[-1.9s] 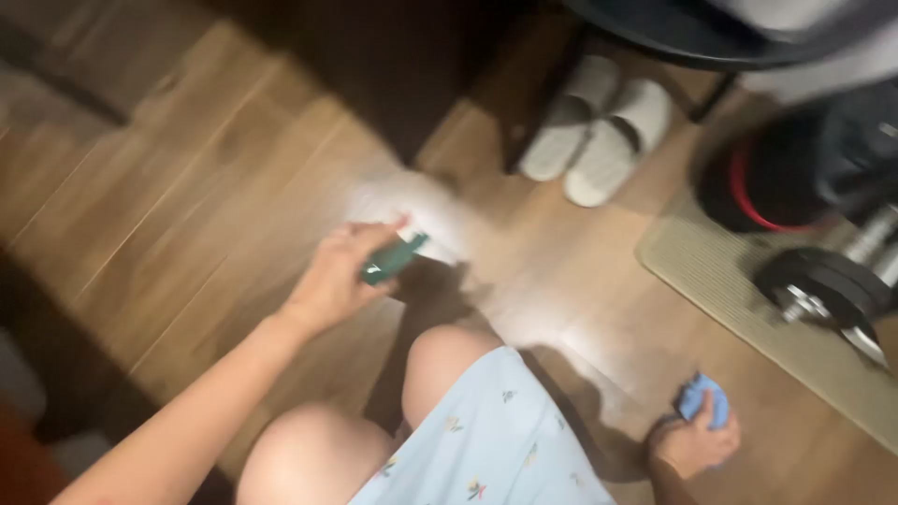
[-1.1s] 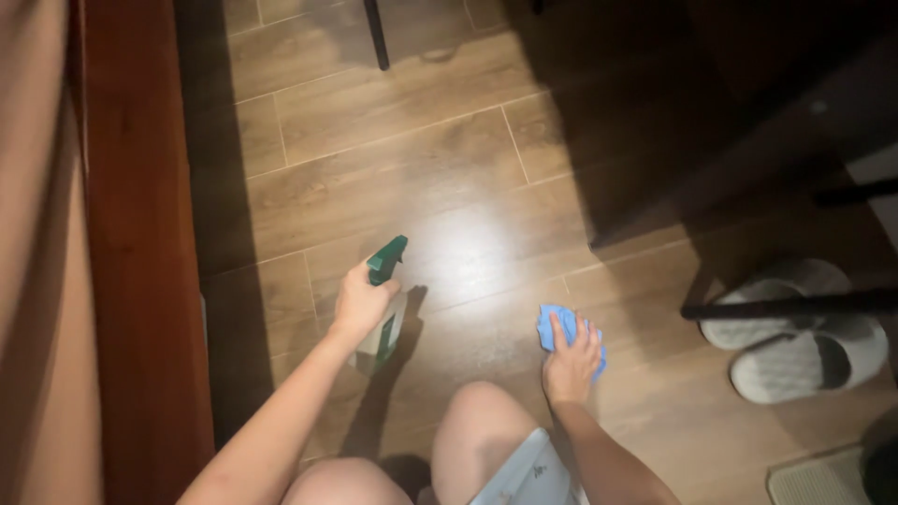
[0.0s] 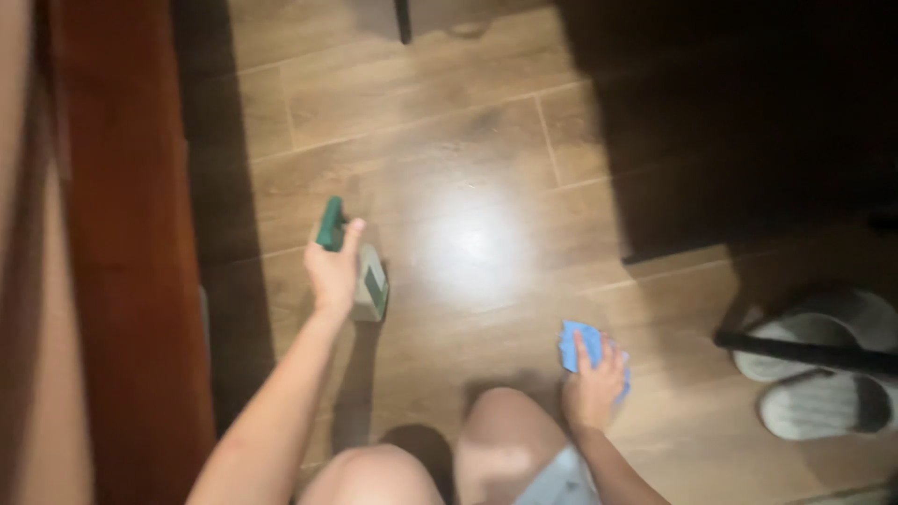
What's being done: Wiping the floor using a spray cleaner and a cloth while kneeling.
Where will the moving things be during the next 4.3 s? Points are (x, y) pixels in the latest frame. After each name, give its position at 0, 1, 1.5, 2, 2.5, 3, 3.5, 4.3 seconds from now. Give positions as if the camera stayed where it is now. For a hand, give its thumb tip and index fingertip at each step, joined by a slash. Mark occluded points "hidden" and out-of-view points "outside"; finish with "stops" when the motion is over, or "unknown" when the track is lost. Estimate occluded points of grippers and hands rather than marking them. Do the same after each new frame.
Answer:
cream spray bottle with green trigger: (356, 267) (328, 250) (322, 263) (326, 249) (327, 254) (319, 284) (317, 430) (360, 300)
blue cleaning cloth: (589, 352) (612, 231) (412, 128) (547, 105) (624, 150) (490, 318) (414, 169) (554, 253)
left hand: (360, 223)/(342, 211) (326, 237)/(303, 225) (322, 255)/(305, 242) (322, 243)/(305, 233) (323, 243)/(313, 236) (314, 275)/(305, 259) (323, 439)/(305, 432) (363, 292)/(343, 278)
right hand: (575, 367)/(577, 331) (611, 245)/(613, 207) (401, 136)/(422, 115) (545, 117)/(558, 95) (612, 158)/(621, 133) (507, 332)/(476, 330) (415, 178)/(414, 159) (565, 267)/(571, 239)

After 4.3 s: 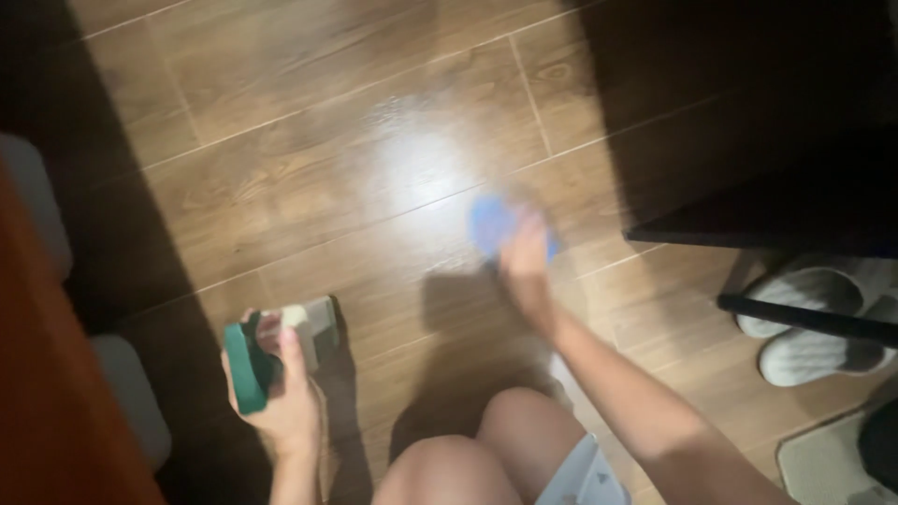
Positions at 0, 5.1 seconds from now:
blue cleaning cloth: (502, 227) (554, 62)
right hand: (513, 241)/(521, 213) (564, 43)/(559, 29)

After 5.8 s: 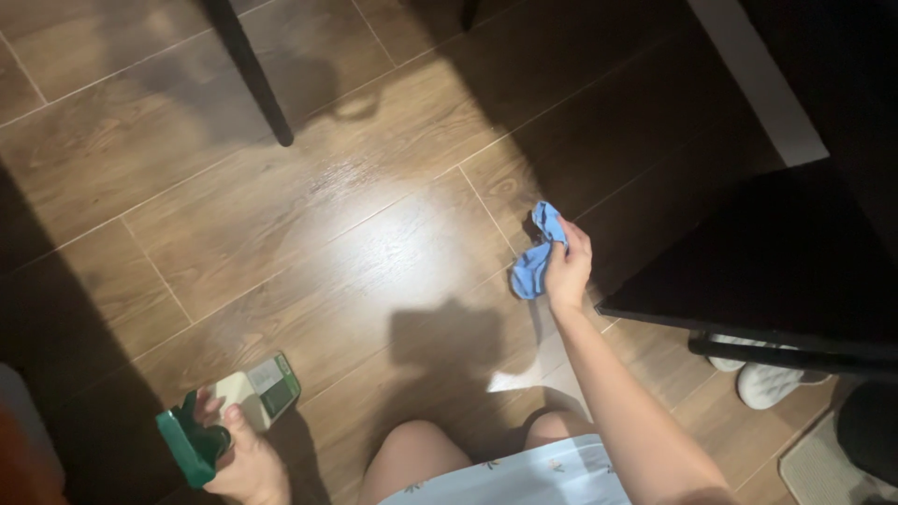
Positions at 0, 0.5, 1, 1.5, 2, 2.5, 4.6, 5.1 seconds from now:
cream spray bottle with green trigger: (239, 405) (248, 372) stops
blue cleaning cloth: (537, 254) (547, 244) (612, 230) (694, 98) (706, 115) (580, 201) (556, 41) (502, 154)
right hand: (559, 235)/(557, 219) (538, 245)/(564, 227) (613, 231)/(636, 219) (670, 113)/(678, 111) (653, 133)/(667, 120) (575, 217)/(588, 189) (568, 38)/(559, 22) (518, 155)/(494, 142)

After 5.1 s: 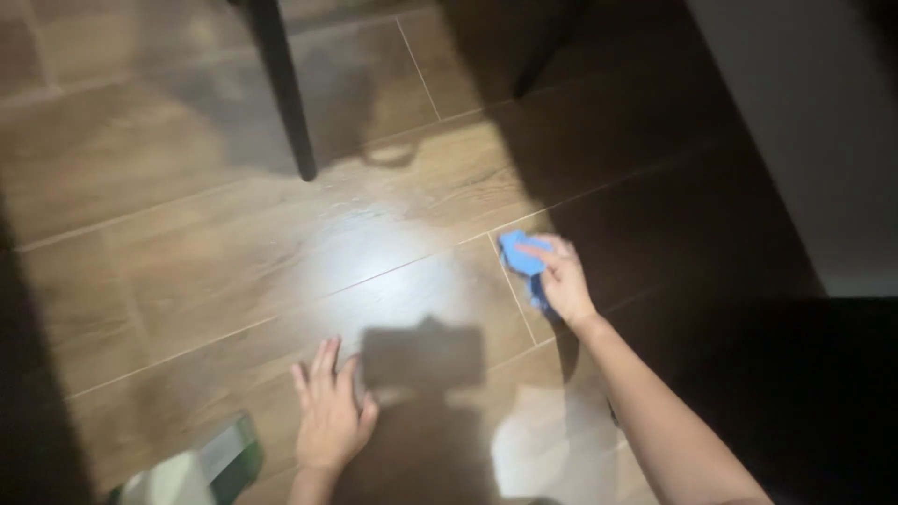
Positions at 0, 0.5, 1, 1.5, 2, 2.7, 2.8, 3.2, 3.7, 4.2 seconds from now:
cream spray bottle with green trigger: (189, 473) (189, 473) (189, 473) (126, 501) (317, 389) (529, 300) (523, 298) (486, 314) (269, 334) (235, 334)
blue cleaning cloth: (529, 264) (559, 350) (546, 371) (533, 390) (538, 359) stops
left hand: (370, 394)/(353, 356) (344, 497)/(345, 481) outside outside/(58, 492) (338, 399)/(308, 345) (594, 287)/(585, 247) (586, 297)/(579, 249) (542, 326)/(537, 265) (300, 322)/(236, 287) (257, 334)/(153, 298)
right hand: (547, 267)/(521, 249) (565, 346)/(557, 320) (567, 367)/(568, 336) (563, 400)/(562, 373) (529, 383)/(538, 352) (521, 380)/(535, 351) (519, 377)/(533, 352) (523, 384)/(536, 352) stops

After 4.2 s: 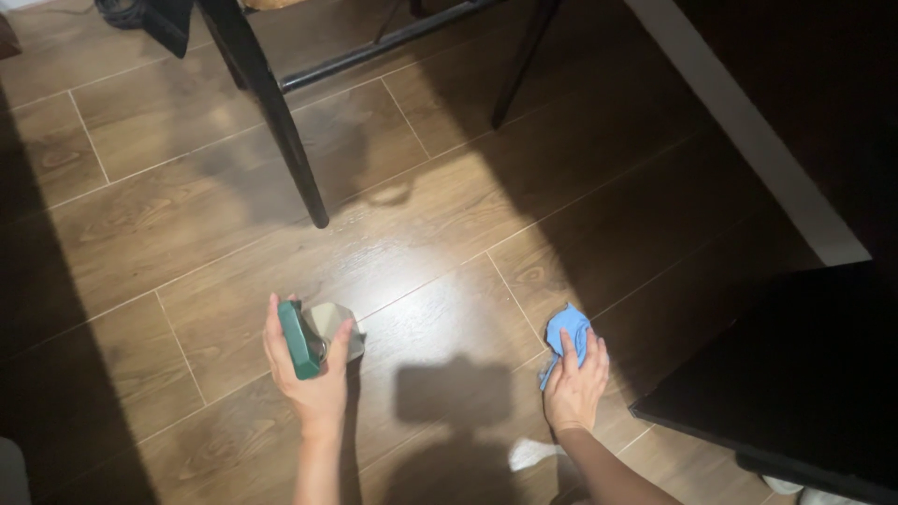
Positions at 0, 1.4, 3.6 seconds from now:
cream spray bottle with green trigger: (323, 334) (293, 369) (293, 369)
blue cleaning cloth: (565, 341) (556, 338) (550, 148)
left hand: (346, 321)/(275, 300) (391, 339)/(376, 322) unknown
right hand: (559, 362)/(564, 332) (551, 356)/(560, 324) (563, 146)/(547, 130)

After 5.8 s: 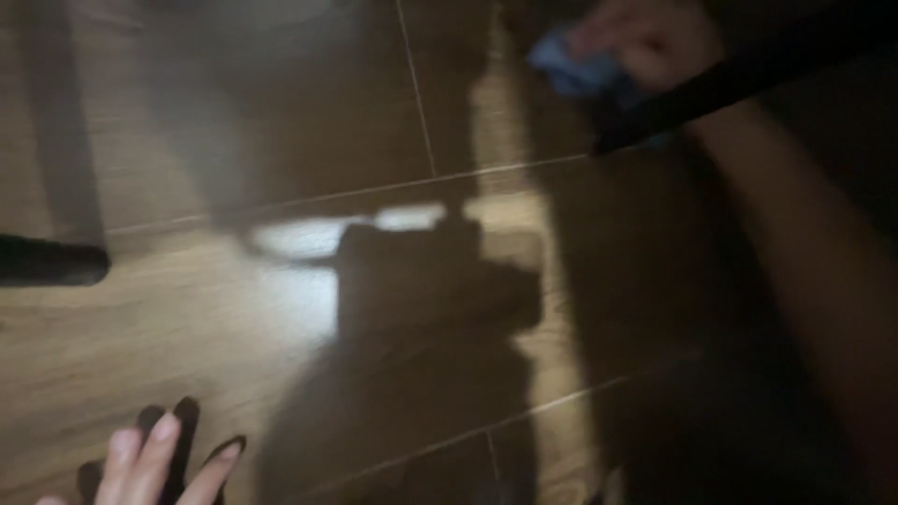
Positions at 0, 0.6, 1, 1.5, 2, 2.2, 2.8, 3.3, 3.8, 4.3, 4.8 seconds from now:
blue cleaning cloth: (589, 73) (548, 353) outside (433, 359) outside outside outside outside outside outside outside
left hand: (237, 480)/(214, 444) outside/(221, 478) outside/(219, 501) outside outside outside outside outside outside outside outside
right hand: (614, 47)/(591, 49) (580, 361)/(567, 345) outside (430, 353)/(408, 319) outside outside outside outside outside outside outside

